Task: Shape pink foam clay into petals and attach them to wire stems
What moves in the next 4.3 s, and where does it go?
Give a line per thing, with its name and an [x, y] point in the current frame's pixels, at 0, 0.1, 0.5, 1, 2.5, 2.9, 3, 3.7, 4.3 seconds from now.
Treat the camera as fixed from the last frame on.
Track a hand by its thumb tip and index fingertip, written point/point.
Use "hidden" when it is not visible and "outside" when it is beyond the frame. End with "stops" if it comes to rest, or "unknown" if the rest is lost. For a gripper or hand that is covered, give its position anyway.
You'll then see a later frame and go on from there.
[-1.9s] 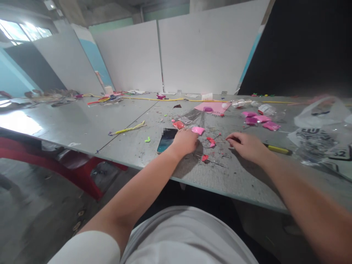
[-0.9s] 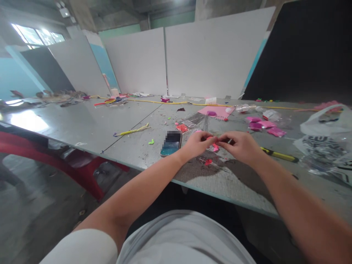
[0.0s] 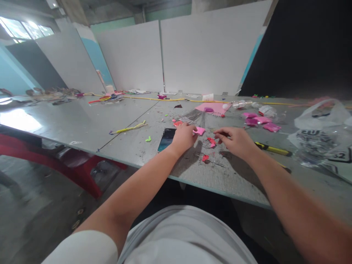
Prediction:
left hand: [198, 134]/[197, 132] [201, 131]/[200, 132] [208, 130]/[205, 134] [215, 135]/[208, 141] [188, 133]/[190, 135] [190, 137]/[190, 139] [187, 135]/[188, 138] unknown

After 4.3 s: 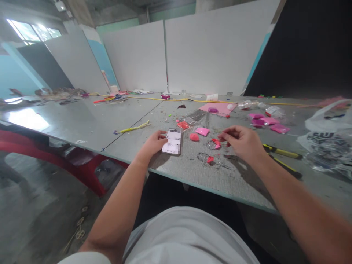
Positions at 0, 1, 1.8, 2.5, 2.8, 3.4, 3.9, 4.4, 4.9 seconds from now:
left hand: [168, 141]/[168, 134] [178, 126]/[178, 126] [221, 134]/[215, 139] [221, 149]/[216, 150] [223, 143]/[218, 145] [227, 154]/[226, 152] [227, 157]/[226, 159] [204, 147]/[206, 147] [226, 216]/[232, 208]
right hand: [218, 133]/[222, 135] [217, 132]/[217, 132] [221, 133]/[214, 133] [219, 148]/[221, 144] [221, 144]/[224, 143] [268, 125]/[262, 127] [269, 120]/[264, 126] [248, 138]/[248, 140] [234, 227]/[227, 202]

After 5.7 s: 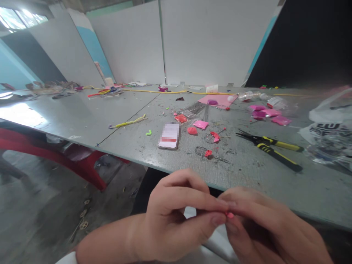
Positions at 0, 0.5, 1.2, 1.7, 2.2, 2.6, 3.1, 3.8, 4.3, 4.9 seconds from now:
coral-pink foam clay lump: [192, 131] [192, 131] [192, 131] [192, 131] [192, 131] [192, 131] [192, 131] [193, 131] [193, 131] [203, 126]
small pink clay petal: [230, 215] [233, 219] [236, 224] [232, 225] [223, 215] [218, 203] [214, 188] hidden hidden hidden
left hand: [230, 223]/[249, 213] [232, 240]/[242, 224] outside/[252, 216] unknown
right hand: [223, 221]/[214, 203] [225, 217]/[224, 214] [225, 222]/[223, 215] [229, 227]/[224, 219] [214, 203]/[217, 210] [213, 197]/[218, 205] [211, 185]/[213, 201] [229, 117]/[227, 114] [221, 122]/[221, 123] [209, 129]/[207, 128]

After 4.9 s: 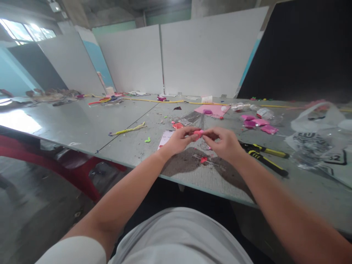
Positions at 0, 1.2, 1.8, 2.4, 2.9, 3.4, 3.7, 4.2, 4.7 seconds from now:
coral-pink foam clay lump: [198, 133] hidden [184, 138] stops
small pink clay petal: hidden hidden hidden [203, 198] [204, 205] [198, 189] hidden hidden hidden
left hand: [201, 135]/[201, 131] [187, 141]/[191, 140] [208, 187]/[204, 194] [214, 197]/[199, 204] [203, 202]/[201, 210] [202, 188]/[197, 199] [209, 198]/[196, 204] [207, 189]/[200, 200] [208, 197]/[196, 209]
right hand: [203, 136]/[202, 135] [212, 129]/[212, 128] [204, 191]/[195, 177] [207, 199]/[208, 184] [204, 201]/[207, 190] [211, 196]/[203, 186] [206, 194]/[195, 197] [210, 193]/[207, 196] [209, 206]/[194, 201]

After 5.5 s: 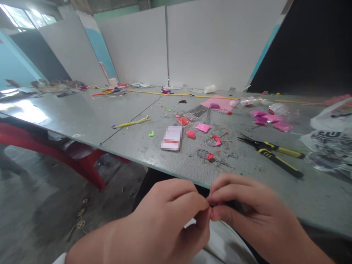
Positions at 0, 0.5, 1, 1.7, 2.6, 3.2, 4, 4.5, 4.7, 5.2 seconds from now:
small pink clay petal: [213, 216] [230, 205] [256, 160] hidden [241, 188] [238, 191] [238, 196] [240, 206] [240, 208] [236, 207]
left hand: [206, 216]/[205, 224] [209, 197]/[209, 207] [194, 146]/[197, 141] [202, 143]/[201, 146] [229, 189]/[228, 187] [235, 196]/[235, 191] [237, 202]/[238, 194] [242, 216]/[238, 204] [241, 217]/[238, 207] [238, 210]/[239, 206]
right hand: [206, 210]/[209, 213] [224, 208]/[218, 210] [253, 160]/[245, 170] [246, 155]/[244, 166] [235, 188]/[238, 184] [233, 189]/[238, 188] [232, 195]/[236, 192] [233, 204]/[238, 202] [232, 204]/[238, 203] [226, 210]/[240, 204]

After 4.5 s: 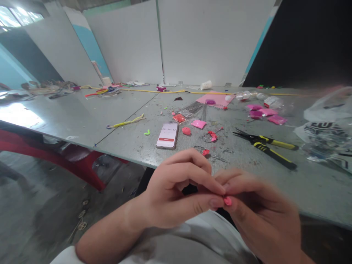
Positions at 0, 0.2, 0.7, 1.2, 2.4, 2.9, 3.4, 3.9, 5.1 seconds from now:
coral-pink foam clay lump: [186, 131] [186, 131] [186, 131] [186, 131] hidden [188, 132] [194, 147] [191, 166] [187, 127]
small pink clay petal: [228, 201] [228, 203] [224, 202] [223, 204] hidden [215, 142] [206, 151] hidden hidden
left hand: [230, 211]/[226, 199] [229, 212]/[225, 202] [226, 205]/[227, 201] [224, 212]/[233, 211] [191, 140]/[193, 143] [186, 134]/[189, 129] [200, 154]/[193, 146] [200, 175]/[196, 164] [195, 127]/[195, 128]
right hand: [221, 199]/[225, 197] [220, 200]/[225, 199] [215, 205]/[226, 199] [215, 210]/[227, 202] [222, 135]/[224, 141] [214, 143]/[219, 150] [212, 156]/[209, 153] [203, 171]/[200, 173] [219, 149]/[216, 151]

